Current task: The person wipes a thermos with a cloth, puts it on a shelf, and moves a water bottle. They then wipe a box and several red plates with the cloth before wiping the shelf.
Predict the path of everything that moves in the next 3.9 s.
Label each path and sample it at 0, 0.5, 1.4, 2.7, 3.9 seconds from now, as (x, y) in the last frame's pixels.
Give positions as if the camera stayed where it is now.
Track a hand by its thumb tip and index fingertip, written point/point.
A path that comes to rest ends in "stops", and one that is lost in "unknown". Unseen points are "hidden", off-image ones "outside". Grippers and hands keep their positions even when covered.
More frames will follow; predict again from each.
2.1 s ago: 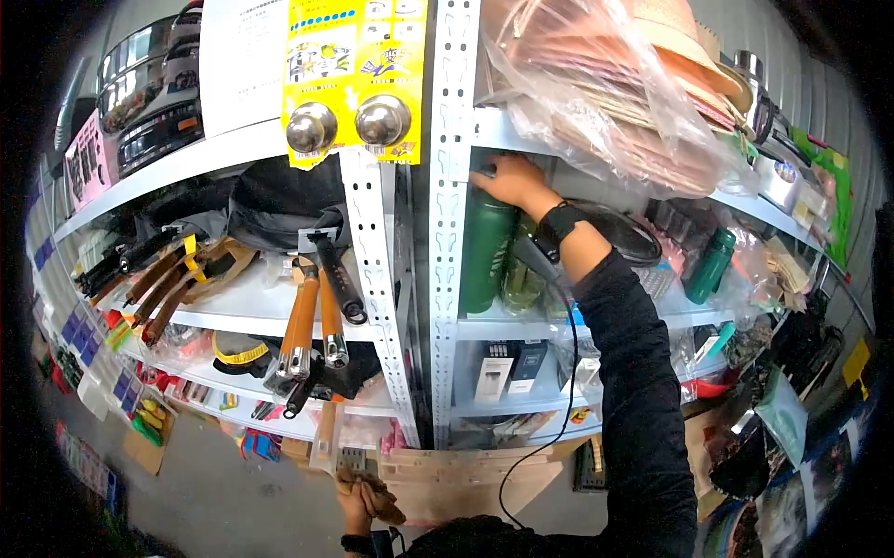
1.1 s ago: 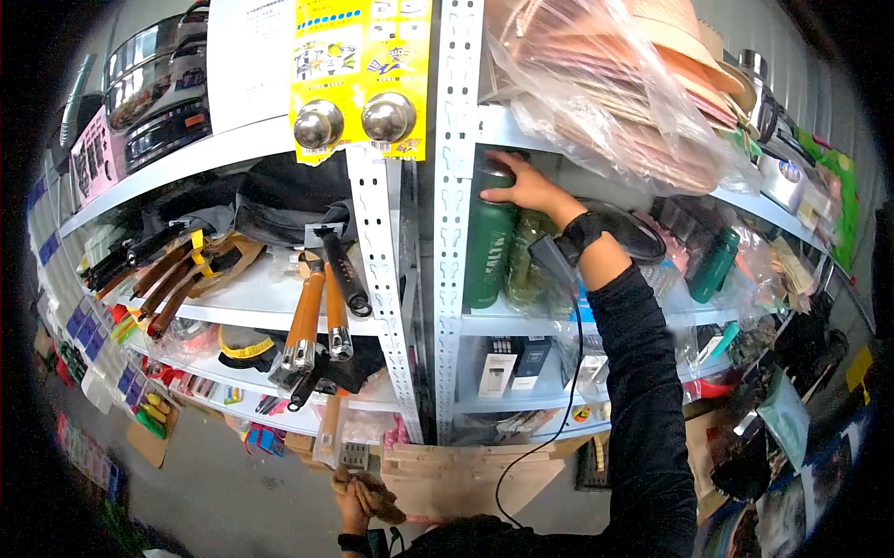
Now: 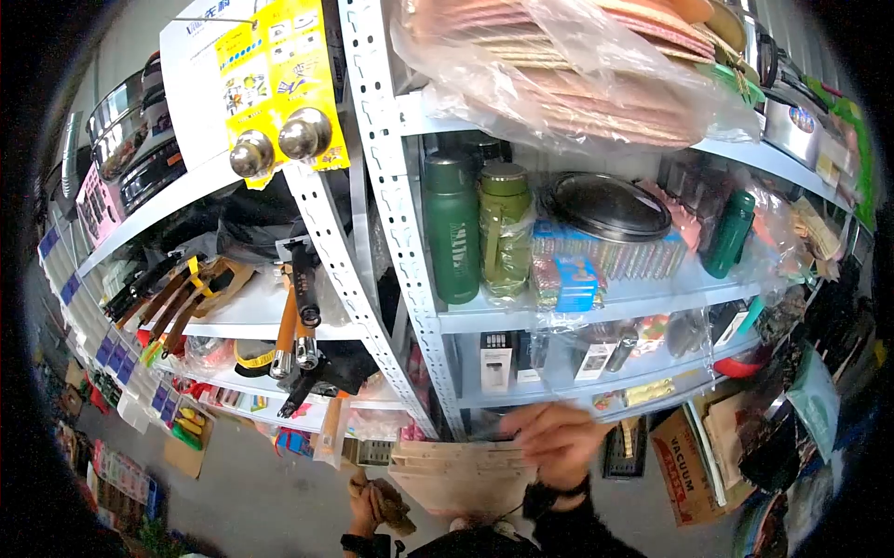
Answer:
brown cloth: (388, 505) (390, 515) (426, 440) (539, 521) (350, 503)
black and white box: (494, 363) (496, 362) (497, 455) (614, 505) (408, 498)
left hand: (365, 483)/(375, 484) (373, 499)/(377, 494) (405, 426)/(428, 417) (529, 503)/(542, 495) (350, 489)/(356, 478)
right hand: (515, 458)/(520, 445) (481, 387)/(511, 371) (499, 479)/(526, 449) (621, 521)/(628, 483) (396, 523)/(429, 489)

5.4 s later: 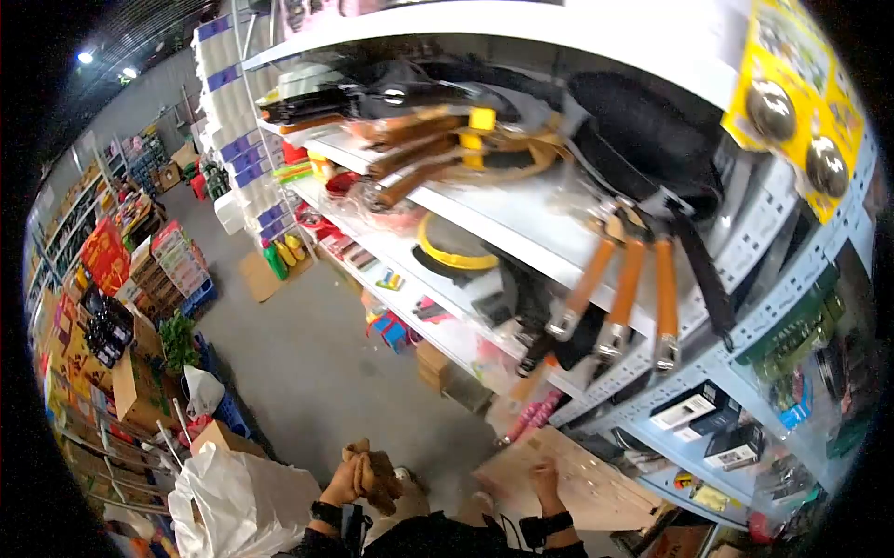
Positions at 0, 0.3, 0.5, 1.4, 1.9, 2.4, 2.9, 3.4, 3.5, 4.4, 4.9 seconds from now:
brown cloth: (374, 476) (313, 438) (277, 413) (213, 297) (221, 245) (259, 205) (275, 195) (290, 184) (290, 179) (291, 195) (305, 177)
red plate with gold emblem: hidden (346, 184) (346, 184) (346, 184) (346, 184) (346, 184) (343, 196) (331, 183) (324, 176) (289, 184) (282, 179)
left hand: (364, 469)/(364, 457) (300, 436)/(295, 414) (262, 406)/(263, 394) (194, 280)/(202, 278) (209, 224)/(216, 225) (249, 182)/(257, 184) (269, 172)/(276, 176) (288, 165)/(290, 169) (288, 161)/(292, 166) (280, 189)/(287, 181) (291, 173)/(298, 164)
right hand: (536, 468)/(545, 461) (394, 438)/(412, 431) (352, 414)/(372, 421) (320, 243)/(328, 228) (307, 203)/(318, 196) (313, 201)/(319, 200) (350, 198)/(352, 204) (339, 183)/(345, 186) (329, 179)/(336, 181) (275, 201)/(291, 197) (270, 195)/(287, 189)

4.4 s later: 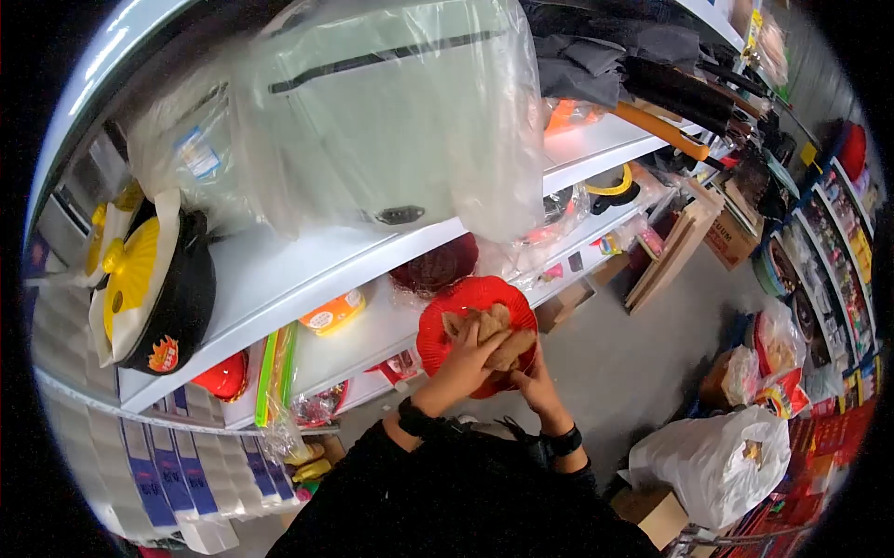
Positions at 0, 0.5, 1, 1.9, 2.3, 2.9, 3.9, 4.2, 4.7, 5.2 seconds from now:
brown cloth: (492, 339) (428, 309) (455, 356) (299, 396) (314, 353) stops
red plate with gold emblem: (476, 335) (456, 351) (451, 344) (443, 325) (440, 318) (393, 352) (406, 385) (417, 383) stops
left hand: (488, 357)/(494, 325) (439, 328)/(427, 302) (449, 373)/(459, 352) (293, 395)/(290, 381) (336, 352)/(329, 342) (359, 384)/(363, 381) (360, 418)/(366, 405) (373, 412)/(382, 392) (374, 411)/(381, 393) (376, 419)/(380, 409)
right hand: (508, 374)/(526, 327) (495, 385)/(509, 331) (504, 379)/(513, 324) (486, 337)/(498, 299) (489, 340)/(496, 302) (585, 304)/(537, 300) (783, 351)/(724, 470) (778, 357)/(721, 463) (775, 360)/(725, 455) (766, 375)/(717, 464)

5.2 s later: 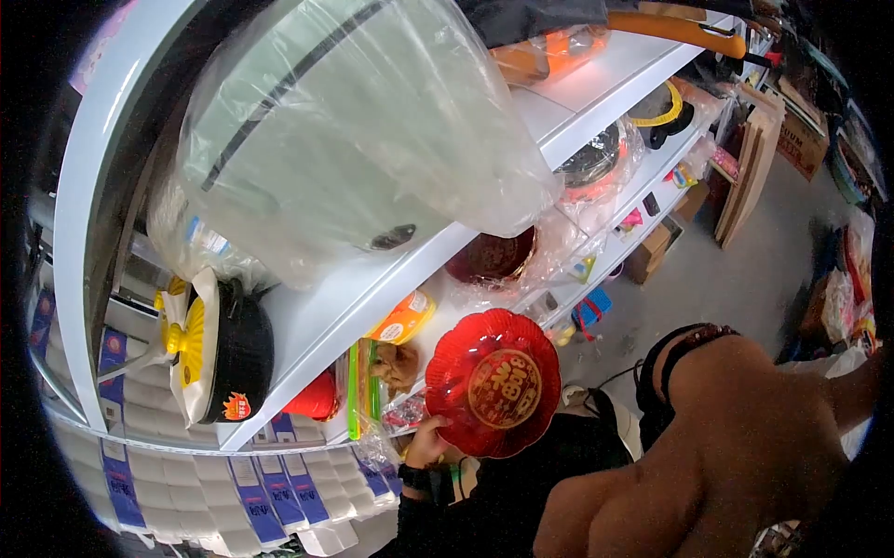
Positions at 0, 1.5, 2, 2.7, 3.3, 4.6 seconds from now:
red plate with gold emblem: (493, 382) (493, 383) (493, 384) (485, 387) (449, 372) (438, 337)
red plate with gold emblem: (492, 255) (492, 255) (492, 255) (492, 255) (492, 255) (516, 244)
left hand: (451, 423)/(454, 414) (448, 422)/(456, 400) (454, 429)/(458, 408) (451, 429)/(458, 413) (431, 413)/(435, 402) (461, 387)/(472, 381)

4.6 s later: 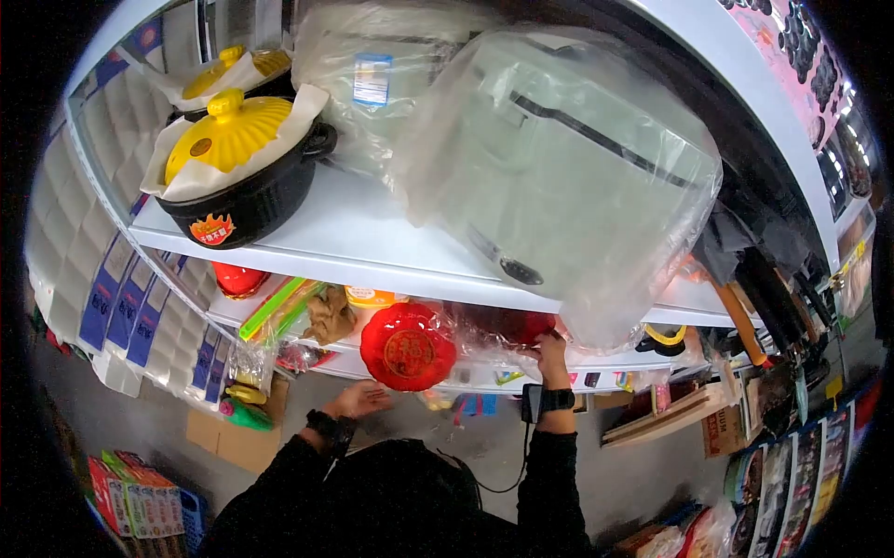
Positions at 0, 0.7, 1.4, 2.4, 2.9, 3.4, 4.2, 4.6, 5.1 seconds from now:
red plate with gold emblem: (517, 328) (498, 350) (542, 414) (555, 408) (439, 395) (386, 382) (473, 401) (466, 414) (382, 367)
red plate with gold emblem: hidden (499, 356) (537, 417) (547, 411) (437, 398) (385, 385) (474, 404) (540, 400) (559, 408)
clear plastic bag: (489, 332) (493, 344) (473, 344) (484, 331) (501, 329) stops
left hand: (375, 383)/(383, 385) (451, 338)/(454, 321) (423, 324)/(437, 324) (449, 329)/(454, 304) (362, 389)/(378, 373) (351, 405)/(350, 374) (421, 408)/(427, 382) (417, 402)/(424, 368) (341, 380)/(339, 355)
right hand: (538, 336)/(539, 327) (514, 390)/(529, 366) (551, 462)/(562, 437) (554, 464)/(568, 437) (469, 433)/(482, 398) (433, 395)/(436, 365) (537, 415)/(517, 398) (560, 435)/(552, 411) (590, 444)/(585, 420)

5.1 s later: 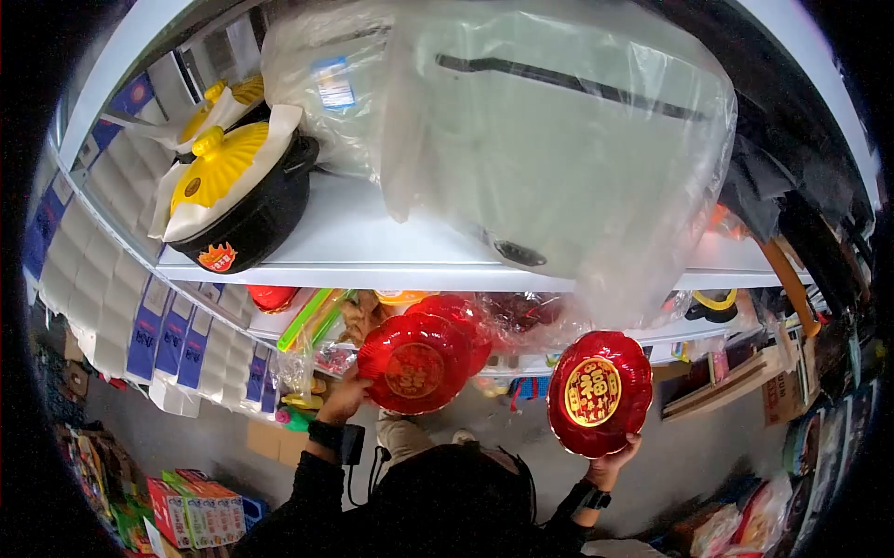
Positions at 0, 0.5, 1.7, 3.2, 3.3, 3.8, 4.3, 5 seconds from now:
red plate with gold emblem: (458, 321) (458, 321) (458, 321) (441, 343) (434, 347) (429, 348) (434, 349) (413, 329)
red plate with gold emblem: (413, 364) (430, 342) (442, 338) (442, 338) (435, 344) (431, 345) (436, 346) (414, 325)
red plate with gold emblem: (599, 393) (591, 391) (566, 395) (560, 386) (559, 387) (552, 384) (548, 387) (477, 373)
left hand: (372, 381)/(371, 356) (395, 368)/(387, 350) (439, 281)/(446, 277) (421, 370)/(419, 367) (413, 385)/(415, 383) (403, 376)/(403, 371) (396, 366)/(393, 357) (403, 373)/(404, 355)
right hand: (632, 433)/(629, 404) (625, 429)/(622, 401) (601, 434)/(597, 406) (596, 423)/(592, 398) (593, 425)/(590, 400) (591, 422)/(586, 395) (586, 424)/(582, 398) (532, 406)/(520, 377)

